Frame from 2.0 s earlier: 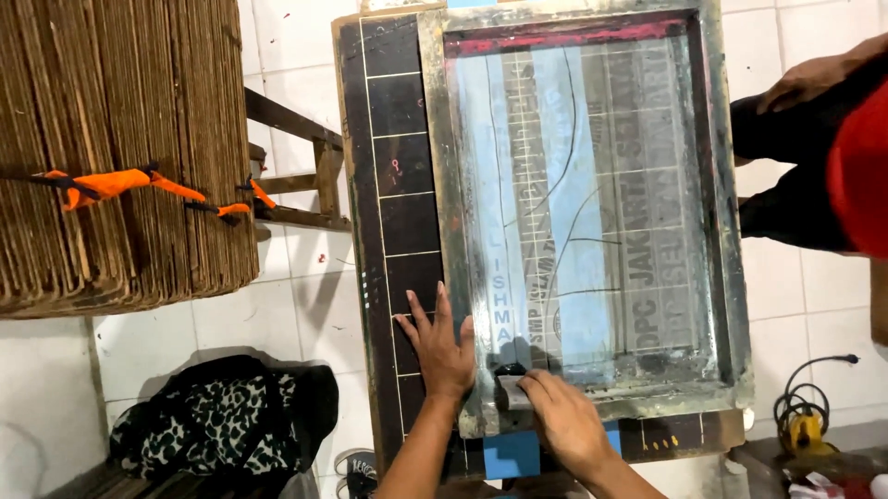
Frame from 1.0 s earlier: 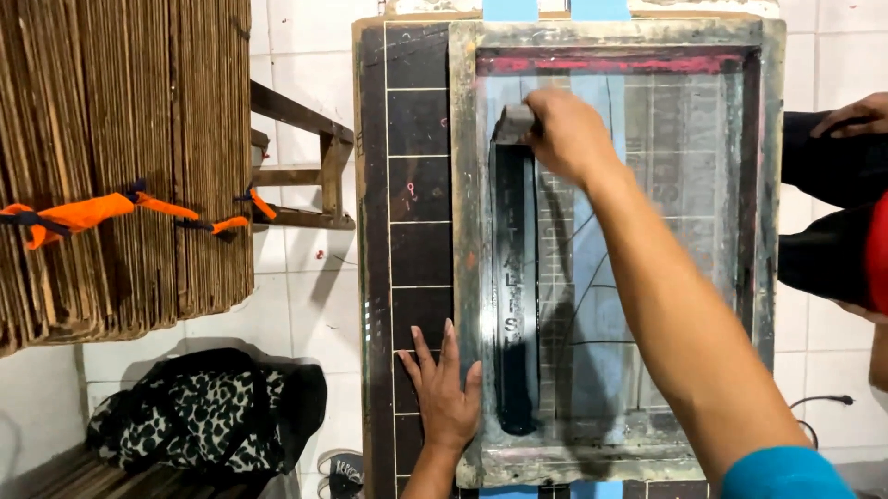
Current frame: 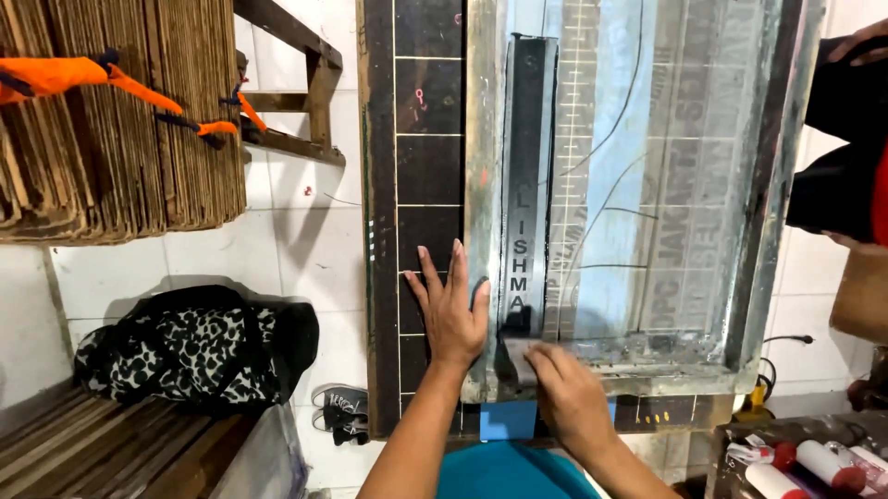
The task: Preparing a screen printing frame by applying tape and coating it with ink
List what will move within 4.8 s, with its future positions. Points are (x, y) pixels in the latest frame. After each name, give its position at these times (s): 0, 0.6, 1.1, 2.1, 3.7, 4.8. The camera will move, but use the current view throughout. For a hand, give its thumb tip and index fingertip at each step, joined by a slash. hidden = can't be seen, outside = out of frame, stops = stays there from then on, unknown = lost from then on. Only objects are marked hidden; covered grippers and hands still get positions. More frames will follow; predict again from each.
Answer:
screen printing frame: (631, 159) (642, 147) (620, 173) (634, 181) (806, 211) (743, 193)
small gray squeegee: (522, 359) (541, 21) (516, 321) (520, 384) (643, 416) (613, 386)
left hand: (488, 285)/(458, 248) (488, 285)/(459, 246) (481, 285)/(451, 249) (489, 295)/(456, 253) (639, 333)/(614, 291) (606, 304)/(573, 263)
right hand: (539, 367)/(524, 345) (562, 44)/(563, 30) (547, 340)/(523, 313) (746, 289)/(770, 265) outside (849, 286)/(867, 267)

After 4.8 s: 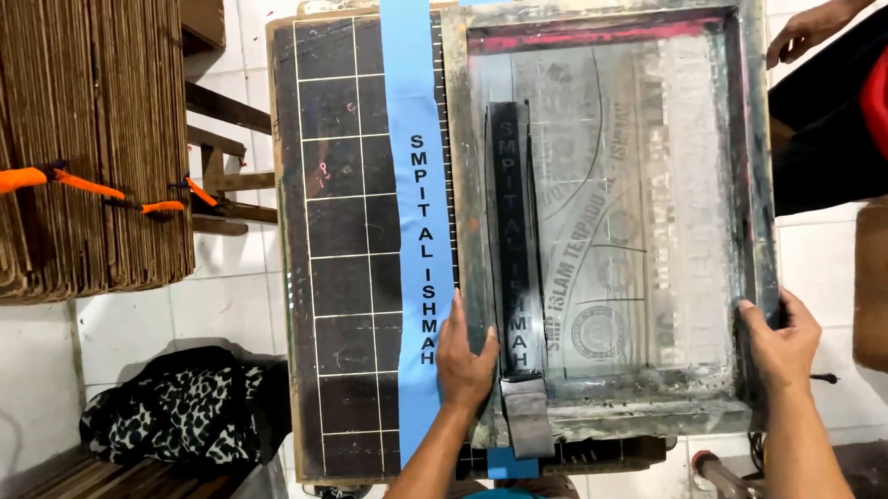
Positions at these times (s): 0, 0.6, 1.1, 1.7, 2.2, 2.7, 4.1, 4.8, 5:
screen printing frame: (613, 222) (614, 212) (629, 204) (616, 210) (614, 214) (624, 205) (611, 249) (611, 265) (606, 264)
small gray squeegee: (527, 416) (525, 412) (536, 403) (537, 400) (537, 397) (535, 404) (529, 408) (517, 397) (515, 394)
left hand: (491, 331)/(453, 293) (493, 335)/(454, 289) (465, 322)/(466, 283) (464, 322)/(465, 285) (455, 314)/(471, 282) (456, 321)/(468, 291) (453, 335)/(461, 302) (444, 321)/(457, 292) (441, 318)/(454, 290)
right hand: (749, 303)/(765, 284) (745, 304)/(758, 291) (763, 299)/(775, 283) (762, 296)/(761, 316) (762, 298)/(768, 320) (758, 302)/(774, 290) (750, 302)/(763, 293) (734, 304)/(746, 309) (732, 299)/(752, 289)

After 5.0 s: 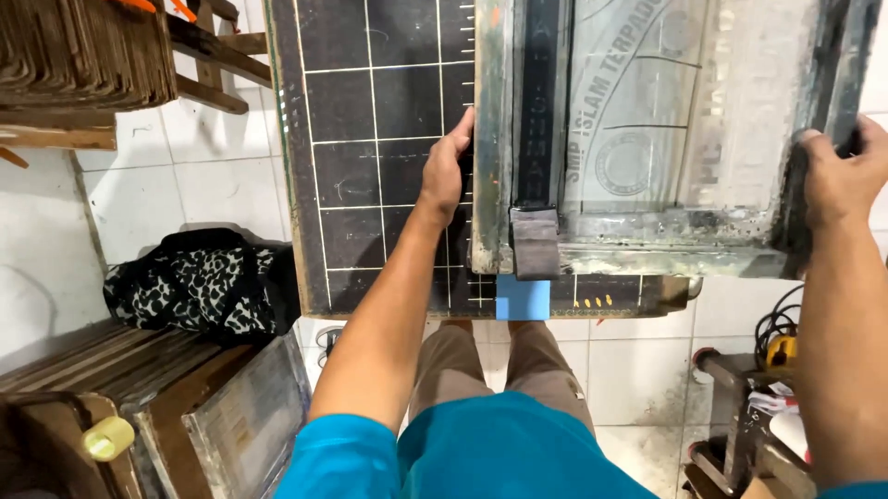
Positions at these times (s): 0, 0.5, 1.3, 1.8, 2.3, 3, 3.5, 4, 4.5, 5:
screen printing frame: (663, 76) (661, 58) (661, 30) (665, 17) (657, 32) (652, 25) (650, 21) (653, 12) (658, 13) (655, 31)
left hand: (457, 139)/(473, 112) (451, 137)/(467, 110) (448, 145)/(463, 110) (463, 150)/(466, 116) (476, 146)/(464, 115) stops
right hand: (808, 131)/(837, 118) (802, 129)/(830, 114) (804, 130)/(811, 125) (799, 129)/(810, 116) (801, 132)/(814, 115) (802, 124)/(825, 103) (801, 126)/(826, 109) (804, 124)/(821, 104) (798, 131)/(813, 117) (798, 131)/(804, 124)

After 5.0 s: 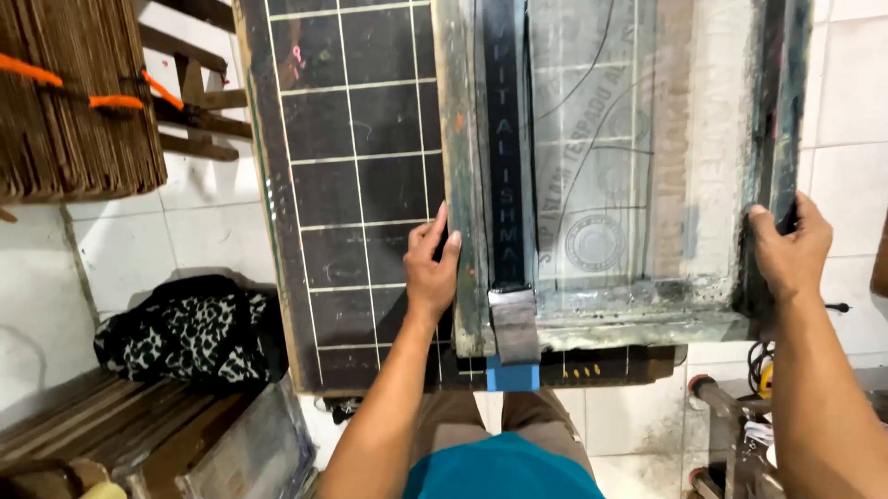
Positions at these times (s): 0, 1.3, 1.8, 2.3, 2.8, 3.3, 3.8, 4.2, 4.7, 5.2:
screen printing frame: (617, 125) (613, 144) (617, 133) (612, 126) (614, 111) (621, 99) (606, 124) (621, 107) (615, 106) (612, 108)
small gray squeegee: (515, 326) (510, 326) (511, 327) (508, 321) (510, 324) (514, 306) (505, 317) (512, 316) (512, 325) (511, 326)
left hand: (454, 236)/(441, 208) (447, 235)/(439, 204) (446, 234)/(439, 204) (447, 234)/(435, 201) (468, 239)/(436, 202) (475, 237)/(441, 202) (474, 237)/(437, 202) (476, 237)/(440, 200) (476, 242)/(441, 203) (474, 244)/(439, 205)
right hand: (759, 209)/(764, 201) (755, 206)/(763, 212) (755, 208)/(764, 202) (779, 310)/(766, 322) (731, 301)/(750, 305) unknown

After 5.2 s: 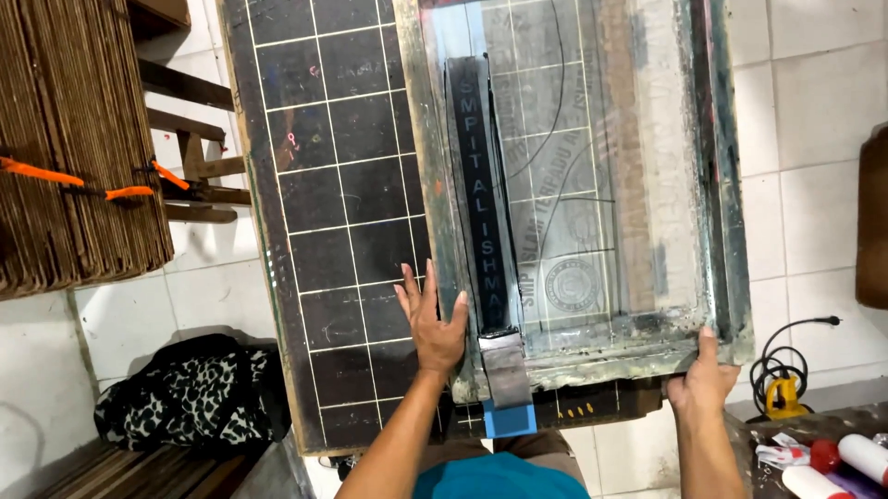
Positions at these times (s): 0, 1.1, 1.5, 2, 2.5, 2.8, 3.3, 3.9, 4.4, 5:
screen printing frame: (574, 166) (579, 167) (578, 163) (577, 165) (567, 170) (569, 170) (560, 164) (568, 156) (571, 148) (569, 147)
small gray squeegee: (504, 370) (505, 369) (505, 368) (506, 369) (500, 369) (499, 366) (500, 343) (480, 212) (459, 39) (468, 81)
right hand: (709, 327)/(718, 340) (708, 327)/(711, 338) (705, 326)/(717, 352) (703, 330)/(715, 331) (692, 332)/(790, 374) (511, 402)/(494, 370) (523, 358)/(511, 335) (506, 214)/(491, 212) (468, 35)/(462, 52) (491, 91)/(485, 82)

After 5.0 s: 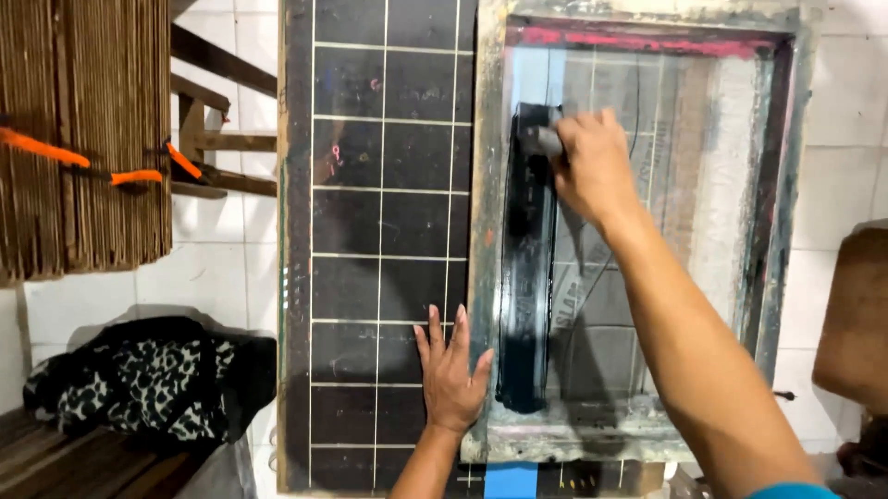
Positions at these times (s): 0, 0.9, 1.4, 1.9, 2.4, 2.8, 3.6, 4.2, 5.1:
screen printing frame: (635, 233) (636, 237) (636, 229) (637, 229) (627, 234) (627, 236) (636, 235) (625, 253) (633, 244)
small gray squeegee: (541, 140) (563, 150) (561, 93) (563, 142) (551, 299) (525, 396) (535, 195) (518, 415) (532, 199)
right hand: (562, 154)/(558, 144) (577, 159)/(570, 164) (585, 111)/(591, 102) (576, 160)/(584, 158) (558, 323)/(569, 311) (545, 408)/(530, 394) (553, 212)/(546, 194) (540, 429)/(524, 407) (556, 207)/(543, 207)

